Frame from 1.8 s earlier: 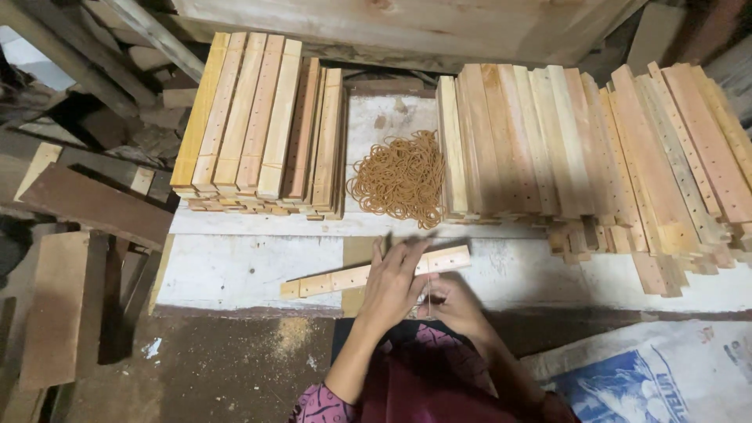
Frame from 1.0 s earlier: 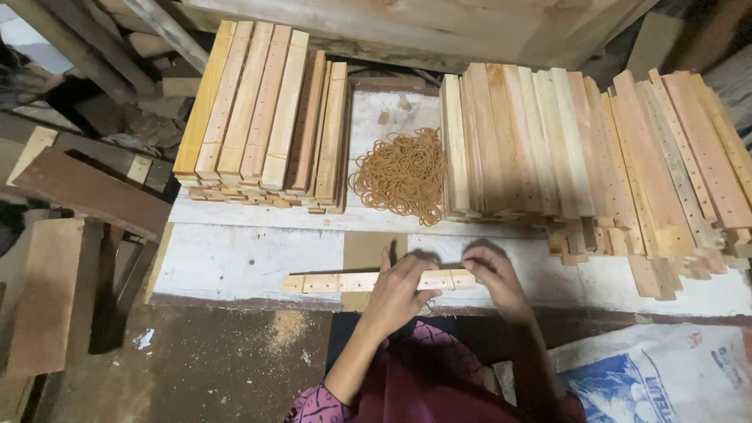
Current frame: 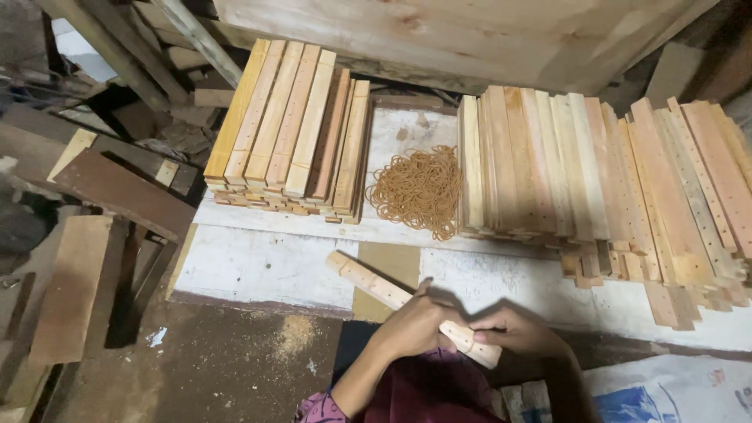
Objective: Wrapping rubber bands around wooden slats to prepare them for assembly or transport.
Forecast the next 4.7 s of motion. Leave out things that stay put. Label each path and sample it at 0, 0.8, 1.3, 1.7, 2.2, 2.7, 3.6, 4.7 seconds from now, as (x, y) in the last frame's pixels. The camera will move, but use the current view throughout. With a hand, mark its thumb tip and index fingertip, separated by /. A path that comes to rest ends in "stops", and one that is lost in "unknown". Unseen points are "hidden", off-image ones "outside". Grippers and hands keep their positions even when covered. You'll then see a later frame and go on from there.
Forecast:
pair of drilled wooden slats: (411, 308) (365, 145) (361, 150) (356, 149) (362, 166) stops
pair of pinkish drilled wooden slats: (669, 189) (669, 189) (669, 189) (669, 189) (669, 189) (677, 204) (687, 201) (626, 258)
left hand: (451, 351)/(462, 329) (356, 172)/(359, 169) (347, 162)/(351, 161) (370, 176)/(381, 164) (566, 302)/(599, 287) (683, 273)/(681, 265) (676, 256)/(679, 252) (527, 303)/(538, 273)
right hand: (475, 341)/(480, 345) (366, 203)/(358, 179) (367, 183)/(360, 187) (371, 197)/(367, 183) (571, 310)/(573, 303) (684, 260)/(711, 260) (673, 284)/(691, 277) (628, 270)/(613, 267)

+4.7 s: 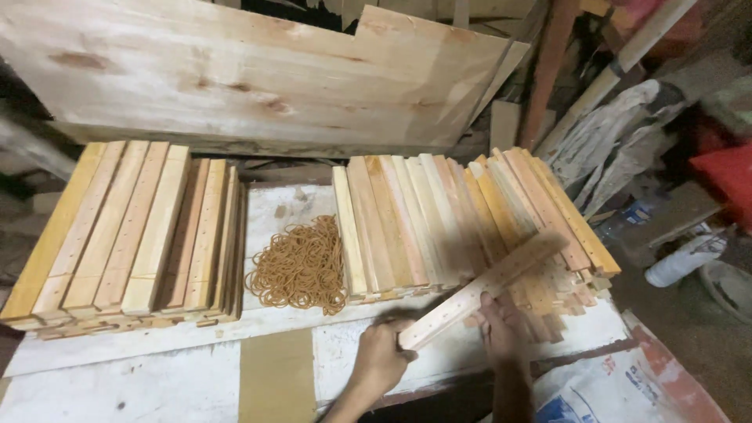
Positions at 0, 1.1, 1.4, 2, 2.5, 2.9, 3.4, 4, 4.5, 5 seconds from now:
pair of pinkish drilled wooden slats: (482, 291) (276, 363) (279, 361) (277, 362) (251, 370) (251, 370) (275, 362) (280, 362) (265, 359) (269, 364)
tan rubber band: hidden hidden hidden hidden (320, 302) (330, 344) (377, 345) (356, 342) (341, 369) (353, 339)
left hand: (410, 359)/(415, 324) (190, 414)/(188, 378) (193, 413)/(191, 381) (195, 411)/(193, 378) (271, 374)/(257, 341) (322, 348)/(320, 346) (352, 359)/(336, 317) (337, 361)/(328, 336) (325, 350)/(329, 319) (327, 356)/(329, 325)
right hand: (489, 300)/(478, 299) (369, 345)/(368, 323) (372, 344)/(371, 323) (369, 346)/(367, 322) (321, 305)/(319, 303) (340, 341)/(337, 337) (370, 344)/(366, 332) (349, 366)/(343, 343) outside/(320, 419) (388, 344)/(366, 341)

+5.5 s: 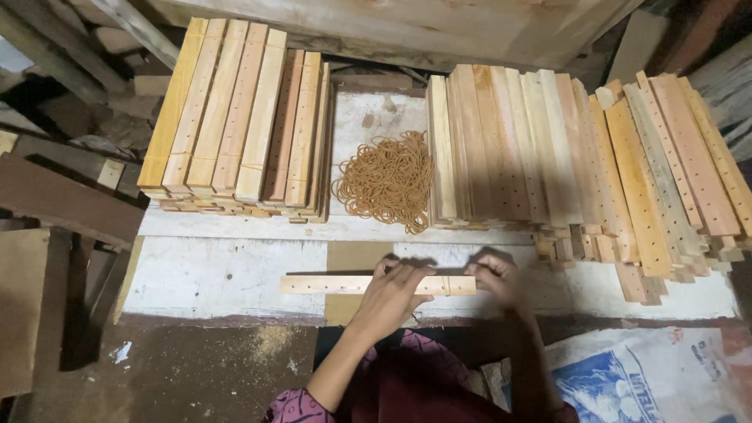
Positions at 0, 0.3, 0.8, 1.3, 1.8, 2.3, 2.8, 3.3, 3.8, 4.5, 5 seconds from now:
pair of pinkish drilled wooden slats: (377, 284) (376, 284) (376, 284) (392, 314) (424, 272) (401, 302) (369, 291) (349, 272) stops
tan rubber band: (448, 284) (447, 285) (447, 286) (454, 355) (414, 349) (369, 327) (325, 305) (281, 282) stops
left hand: (433, 298)/(434, 270) (433, 299)/(434, 273) (428, 303)/(426, 280) (426, 348)/(445, 325) (415, 335)/(402, 289) (374, 334)/(376, 305) (335, 309)/(350, 287) (375, 286)/(376, 253) (402, 282)/(402, 259) stops
right hand: (467, 269)/(466, 262) (444, 298)/(443, 271) (435, 302)/(435, 275) (452, 341)/(441, 330) (411, 333)/(418, 300) (484, 289)/(482, 267) (454, 274)/(448, 259) (425, 278)/(423, 249) (431, 276)/(431, 249) (426, 253)/(420, 234) (422, 208)/(415, 205)

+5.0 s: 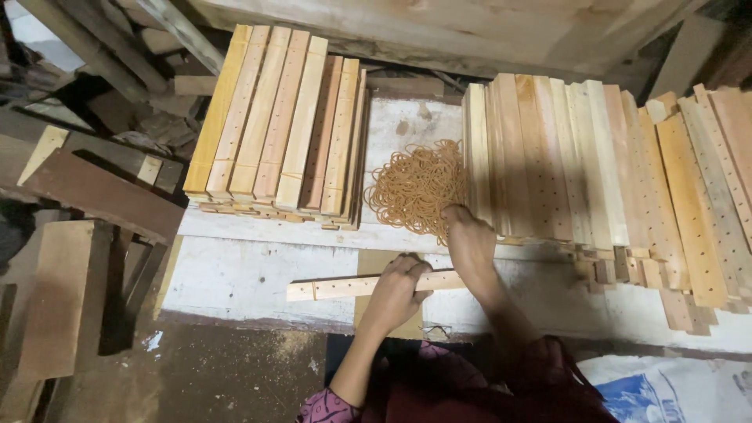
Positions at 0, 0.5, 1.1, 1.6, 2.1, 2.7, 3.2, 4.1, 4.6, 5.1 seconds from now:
pair of pinkish drilled wooden slats: (378, 284) (378, 288) (379, 283) (386, 278) (385, 284) (381, 296) (376, 296) (414, 282) (338, 129) (325, 134)
tan rubber band: (314, 290) (313, 293) (313, 289) (312, 283) (308, 290) (311, 295) (310, 294) (354, 223) hidden hidden
tan rubber band: (447, 211) (447, 254) (482, 269) (448, 283) (452, 281) (449, 298) (444, 300) hidden hidden hidden
left hand: (430, 296)/(430, 273) (449, 263)/(449, 241) (456, 296)/(448, 261) (453, 288)/(452, 255) (450, 288)/(444, 264) (441, 316)/(432, 295) (437, 317)/(428, 289) (465, 351)/(468, 326) (342, 168)/(346, 161) (325, 160)/(328, 153)
right hand: (451, 222)/(444, 219) (450, 248)/(450, 238) (477, 271)/(489, 267) (440, 308)/(441, 274) (494, 285)/(476, 274) (453, 313)/(445, 284) (442, 313)/(436, 289) (477, 340)/(453, 320) (344, 174)/(353, 153) (323, 182)/(334, 161)

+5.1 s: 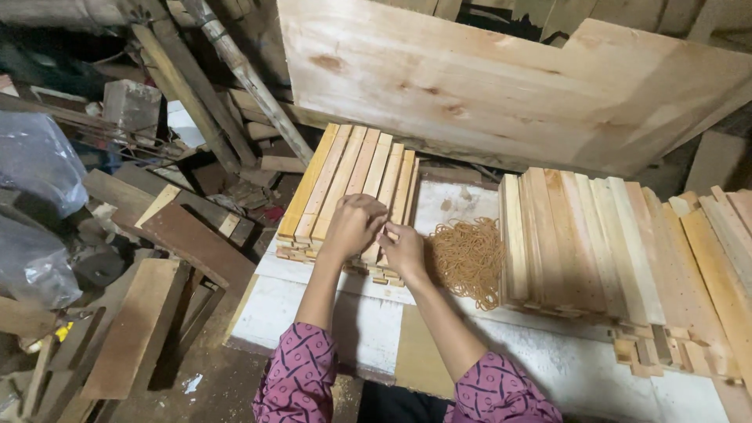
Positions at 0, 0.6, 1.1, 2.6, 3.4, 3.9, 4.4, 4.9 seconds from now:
pair of salmon drilled wooden slats: (743, 211) (743, 211) (743, 211) outside outside (495, 362) (455, 328) (444, 323)
left hand: (383, 220)/(386, 216) (381, 226)/(384, 221) (389, 223)/(388, 209) outside (662, 347)/(669, 333) (411, 375)/(417, 354) (387, 328)/(371, 315) (355, 332)/(350, 321)
right hand: (379, 239)/(389, 224) (380, 242)/(382, 229) (385, 249)/(386, 232) outside (706, 387)/(737, 359) (567, 386)/(579, 357) (521, 364)/(537, 353) (528, 360)/(531, 344)

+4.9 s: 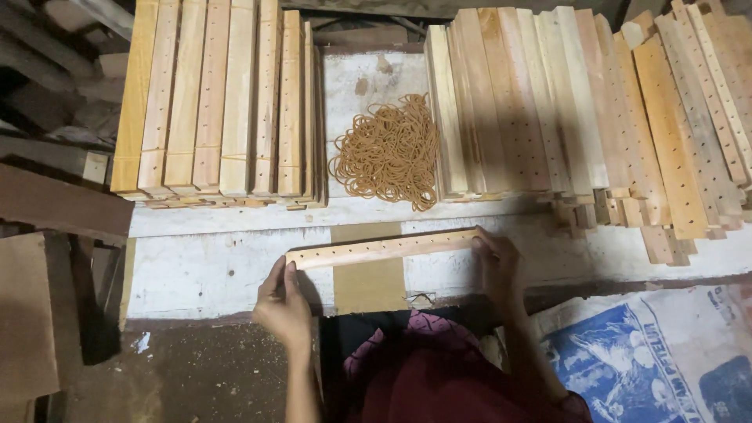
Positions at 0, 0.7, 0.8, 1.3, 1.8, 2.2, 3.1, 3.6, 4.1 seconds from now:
pair of salmon drilled wooden slats: (383, 249) (365, 251) (365, 251) (362, 262) (362, 262) (362, 262) (367, 253) (370, 258) (352, 258)
tan rubber band: hidden hidden hidden (415, 202) (391, 203) (428, 242) (466, 243) (435, 248) (433, 243)
left hand: (289, 269)/(280, 259) (273, 272)/(262, 264) (274, 273)/(262, 265) (317, 260)/(305, 248) (391, 216)/(382, 196) (424, 247)/(419, 245) (423, 256)/(413, 234) (425, 264)/(415, 235) (418, 247)/(398, 221)
right hand: (475, 247)/(477, 230) (465, 247)/(461, 230) (463, 245)/(462, 229) (415, 209)/(416, 208) (400, 202)/(399, 192) (452, 233)/(461, 229) (458, 260)/(466, 231) (425, 266)/(430, 221) (474, 274)/(468, 269)

